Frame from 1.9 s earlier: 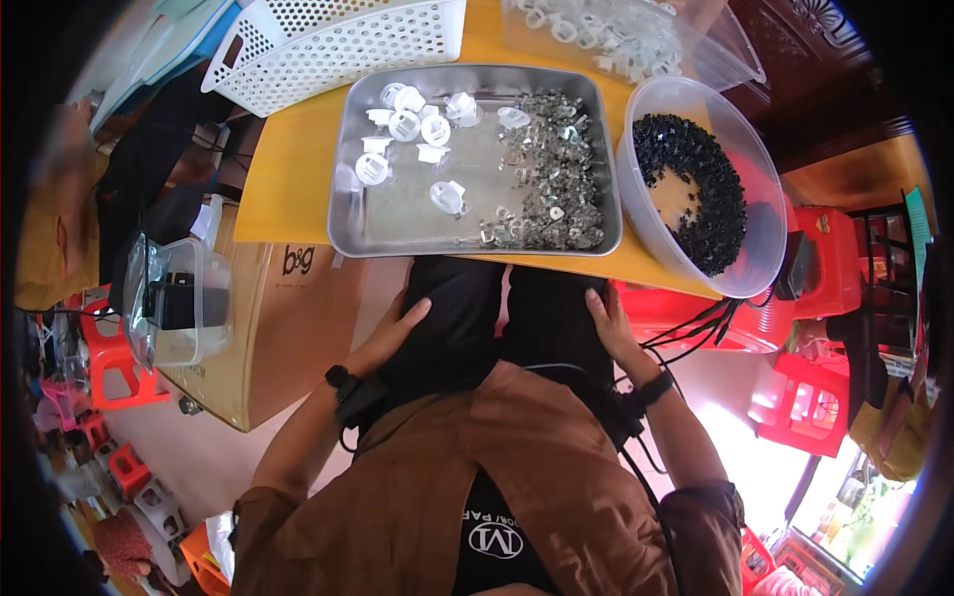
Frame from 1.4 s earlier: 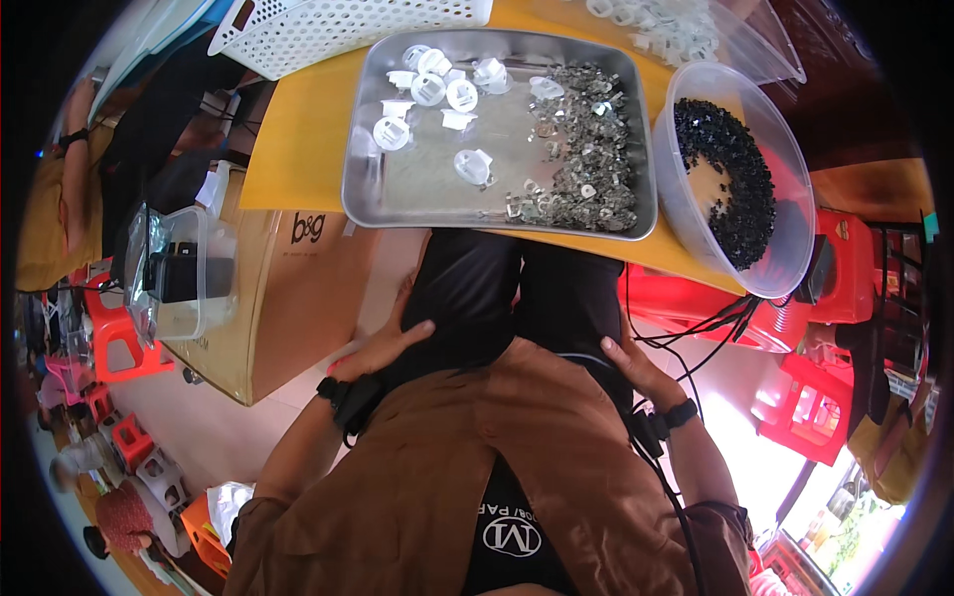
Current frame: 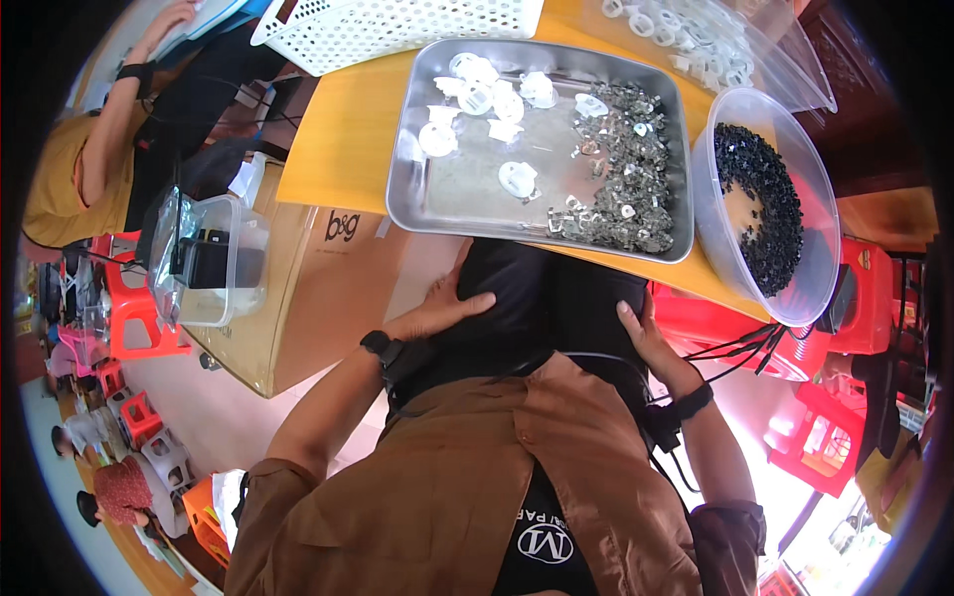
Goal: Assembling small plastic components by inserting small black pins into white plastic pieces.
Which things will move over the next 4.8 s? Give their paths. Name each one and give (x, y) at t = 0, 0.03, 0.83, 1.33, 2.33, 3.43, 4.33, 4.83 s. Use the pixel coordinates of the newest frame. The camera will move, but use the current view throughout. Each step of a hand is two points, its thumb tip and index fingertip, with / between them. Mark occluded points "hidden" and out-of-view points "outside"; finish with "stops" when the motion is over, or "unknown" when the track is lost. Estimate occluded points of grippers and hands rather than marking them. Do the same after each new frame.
white round plastic piece: (517, 179) (517, 179) (517, 179) (517, 179) (555, 236) (490, 229) (531, 260) (526, 259)
small metal clip: hidden hidden hidden hidden hidden (586, 178) (613, 267) (584, 282)
left hand: (490, 294)/(473, 250) (491, 300)/(472, 252) (468, 306)/(450, 286) (373, 306)/(373, 267) (571, 251)/(572, 199) (482, 240)/(492, 190) (535, 276)/(540, 220) (546, 256)/(548, 233)
right hand: (620, 309)/(652, 289) (619, 307)/(651, 290) (614, 339)/(644, 319) (623, 253)/(615, 217) (588, 271)/(610, 238) (597, 180)/(593, 166) (617, 271)/(630, 258) (587, 294)/(604, 278)

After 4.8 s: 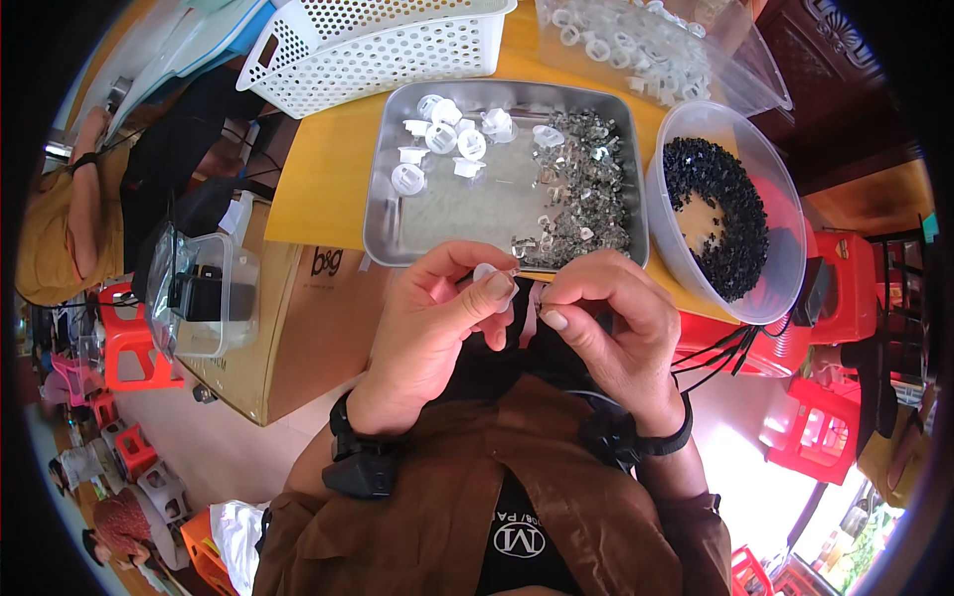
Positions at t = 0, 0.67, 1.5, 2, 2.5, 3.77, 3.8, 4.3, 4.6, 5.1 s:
white round plastic piece: (493, 286) (523, 295) (534, 324) (533, 329) (530, 334) (535, 315) (533, 316) (529, 312) (540, 308) (541, 325)
small metal clip: (538, 304) (551, 307) (535, 329) (532, 328) (534, 330) hidden hidden hidden hidden hidden
left hand: (503, 283)/(506, 261) (527, 321)/(520, 256) (536, 360)/(541, 299) (527, 357)/(539, 296) (532, 374)/(541, 306) (530, 341)/(535, 291) (530, 338)/(534, 290) (515, 303)/(517, 282) (524, 316)/(526, 274) (526, 347)/(535, 290)
right hand: (542, 314)/(557, 298) (555, 313)/(569, 298) (542, 344)/(549, 323) (541, 343)/(551, 318) (546, 350)/(561, 327) (557, 338)/(565, 317) (557, 337)/(564, 316) (541, 332)/(555, 301) (547, 332)/(560, 302) (549, 348)/(559, 317)

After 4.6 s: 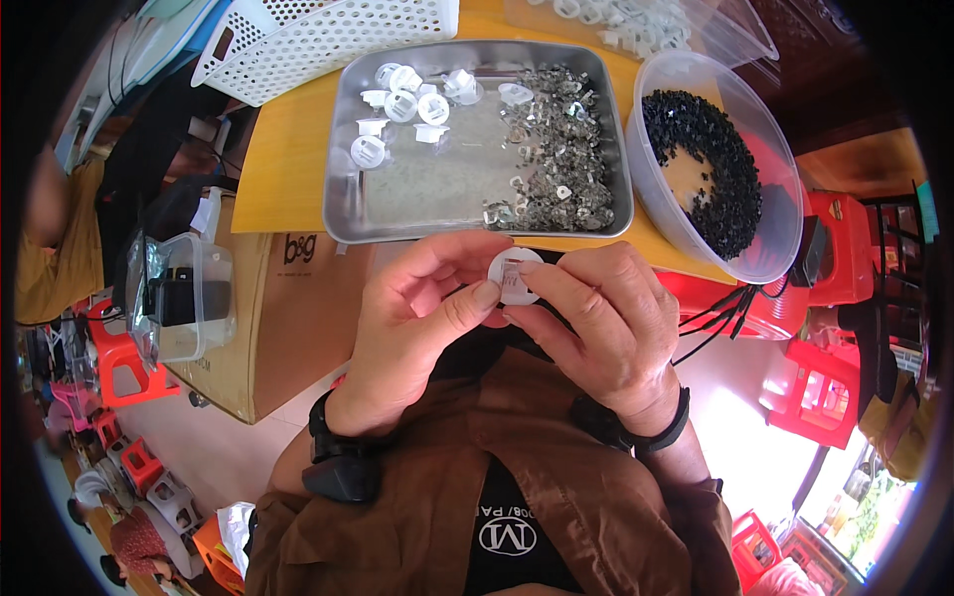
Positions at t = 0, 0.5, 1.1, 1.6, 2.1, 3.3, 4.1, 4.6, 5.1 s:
white round plastic piece: (516, 276) (518, 294) (492, 259) (513, 284) (516, 286) (450, 253) (466, 288) (520, 288) (520, 300)
small black pin: hidden hidden hidden hidden hidden hidden hidden (678, 251) (634, 262)
left hand: (497, 285)/(498, 239) (502, 320)/(508, 256) (478, 287)/(468, 240) (504, 309)/(499, 269) (511, 312)/(512, 254) (415, 269)/(429, 220) (436, 300)/(455, 246) (497, 303)/(517, 252) (507, 328)/(515, 270)
right hand: (526, 302)/(536, 266) (530, 319)/(536, 284) (542, 307)/(514, 253) (521, 282)/(536, 262) (519, 287)/(540, 256) (495, 325)/(499, 255) (706, 184)/(703, 173) (689, 253)/(689, 232) (558, 300)/(544, 284)

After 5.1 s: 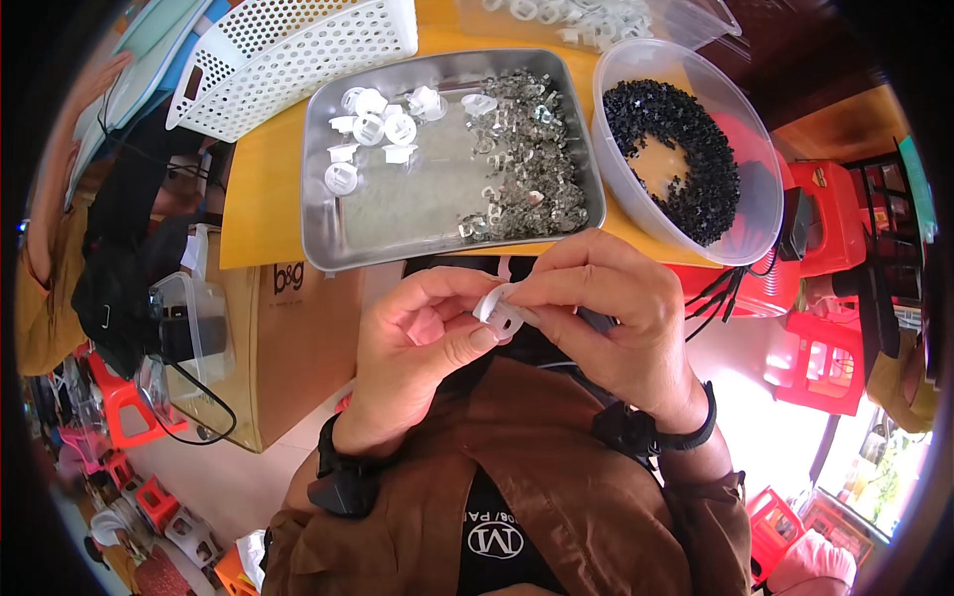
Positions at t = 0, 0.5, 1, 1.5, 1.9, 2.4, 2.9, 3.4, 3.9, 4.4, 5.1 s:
white round plastic piece: (499, 310) (495, 307) (502, 310) (508, 311) (507, 313) (512, 317) (516, 322) (516, 324) (516, 317) (522, 310) (519, 327)
small black pin: (607, 261) (565, 277) (525, 292) (531, 302) (525, 304) (522, 310) (521, 313) (520, 316) (514, 308) (512, 310) (511, 327)
left hand: (489, 339)/(491, 282) (486, 336)/(487, 282) (489, 336)/(489, 281) (497, 337)/(498, 283) (499, 340)/(496, 287) (503, 343)/(501, 294) (509, 349)/(509, 290) (512, 351)/(509, 304) (515, 339)/(512, 296) (498, 320)/(490, 295) (501, 332)/(491, 311)
right hand: (537, 306)/(519, 294) (527, 304)/(523, 286) (537, 301)/(533, 284) (549, 310)/(547, 297) (544, 313)/(545, 302) (542, 320)/(541, 316) (538, 320)/(543, 307) (538, 325)/(541, 312) (529, 319)/(531, 310) (532, 317)/(536, 285) (531, 324)/(532, 310)

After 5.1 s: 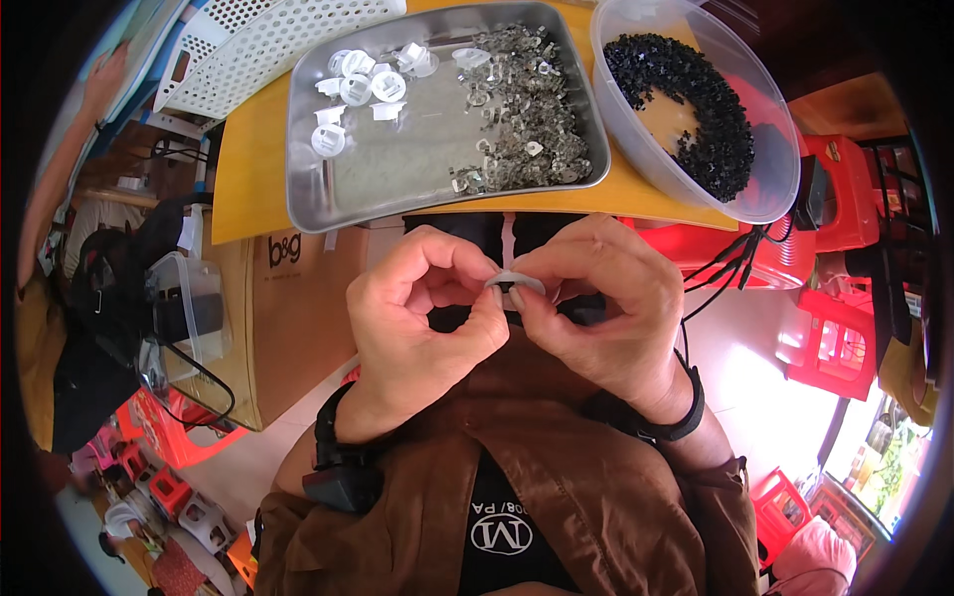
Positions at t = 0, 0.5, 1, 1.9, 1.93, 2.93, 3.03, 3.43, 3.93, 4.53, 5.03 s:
white round plastic piece: (514, 286) (525, 273) (524, 278) (540, 286) (540, 286) (523, 264) (523, 269) (517, 286) (519, 263) (489, 248) (490, 254)
small black pin: (505, 286) (514, 272) (512, 278) (531, 289) (530, 290) (517, 267) (518, 273) (514, 271) (510, 268) (482, 242) (486, 249)
left hand: (496, 292)/(483, 269) (502, 286)/(490, 257) (510, 295)/(501, 265) (513, 297)/(515, 274) (513, 298)/(516, 273) (501, 277)/(496, 251) (506, 286)/(501, 259) (498, 293)/(495, 273) (510, 285)/(498, 256) (485, 261)/(474, 228) (480, 265)/(473, 229)
right hand: (528, 283)/(527, 266) (526, 275)/(526, 255) (531, 282)/(532, 253) (553, 288)/(548, 263) (555, 288)/(550, 264) (528, 273)/(538, 242) (530, 275)/(539, 247) (529, 290)/(539, 275) (521, 266)/(532, 242) (512, 270)/(514, 219) (511, 281)/(499, 222)

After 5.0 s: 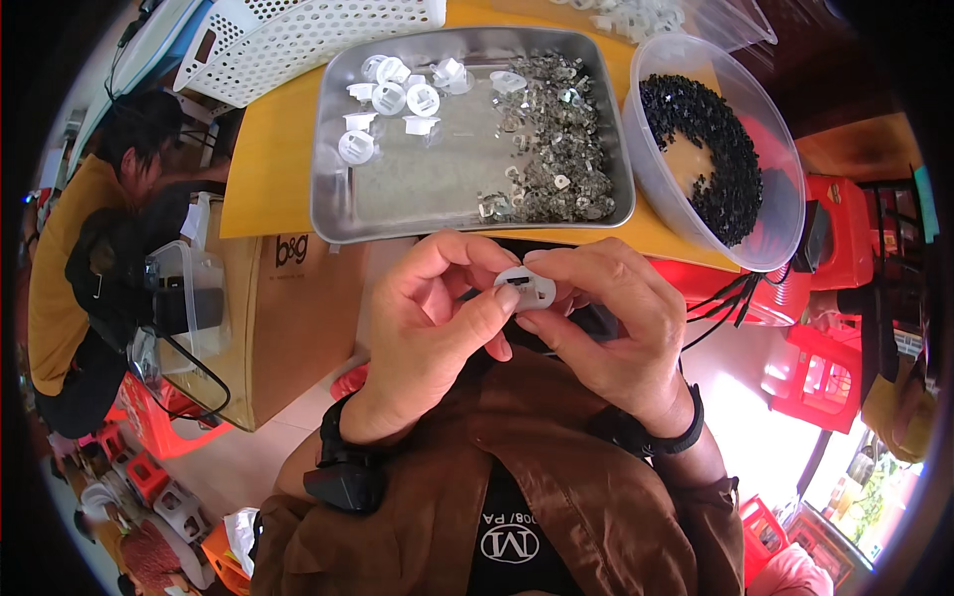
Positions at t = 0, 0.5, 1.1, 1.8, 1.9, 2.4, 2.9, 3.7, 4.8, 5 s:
white round plastic piece: (525, 288) (513, 285) (511, 300) outside outside hidden hidden hidden hidden hidden
white round plastic piece: (420, 127) (420, 127) (420, 127) (420, 127) (420, 127) (424, 131) (488, 208) (521, 287) (394, 267) (391, 262)
left hand: (509, 294)/(506, 259) (506, 297)/(497, 263) (513, 313)/(504, 277) (442, 369)/(230, 178) (402, 342)/(216, 200) (299, 355)/(255, 225) (269, 354)/(282, 318) (458, 368)/(369, 207) (403, 304)/(405, 231) (397, 292)/(391, 218)
right hand: (536, 312)/(536, 257) (524, 309)/(523, 261) (516, 319)/(524, 272) outside (629, 55)/outside (443, 140)/(429, 122) (509, 214)/(496, 184) (545, 290)/(522, 255) (544, 175)/(539, 163) (527, 176)/(524, 165)

